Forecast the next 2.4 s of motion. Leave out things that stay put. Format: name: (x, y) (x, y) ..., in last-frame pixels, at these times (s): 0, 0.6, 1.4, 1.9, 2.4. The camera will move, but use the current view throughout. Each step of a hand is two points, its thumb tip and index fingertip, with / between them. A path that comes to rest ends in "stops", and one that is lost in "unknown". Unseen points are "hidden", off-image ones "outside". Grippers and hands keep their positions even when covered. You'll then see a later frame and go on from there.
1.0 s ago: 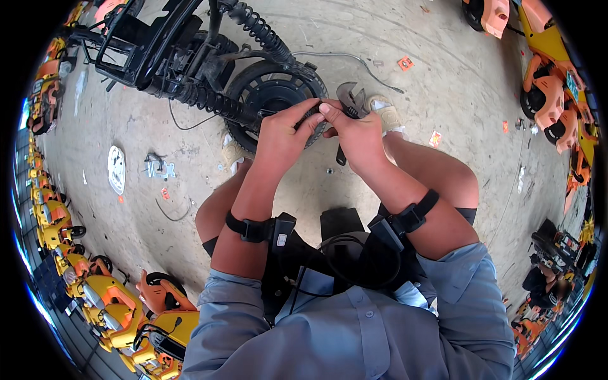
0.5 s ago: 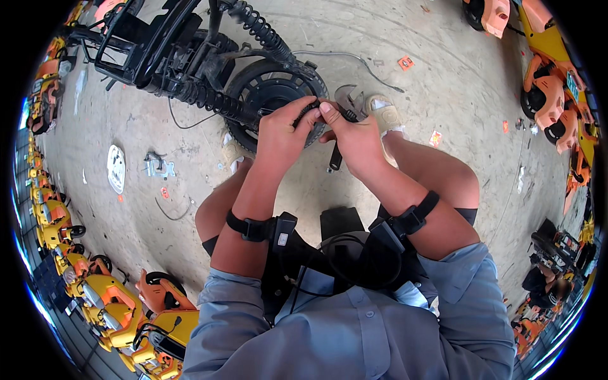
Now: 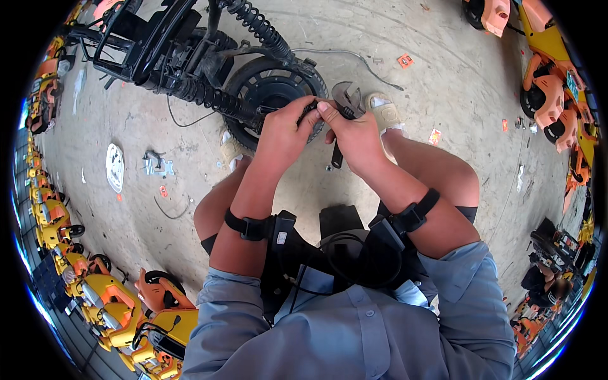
adjustable wrench with black handle: (344, 123) (340, 122) (355, 115) (345, 134) (345, 125)
small black hand tool: (306, 112) (306, 114) (302, 121) (295, 137) (266, 119)
left hand: (317, 113)/(314, 102) (316, 114)/(313, 101) (314, 122)/(308, 113) (301, 139)/(297, 134) (263, 109)/(266, 106)
right hand: (323, 105)/(318, 111) (319, 107)/(319, 114) (328, 100)/(331, 104) (322, 117)/(327, 121) (329, 98)/(329, 109)

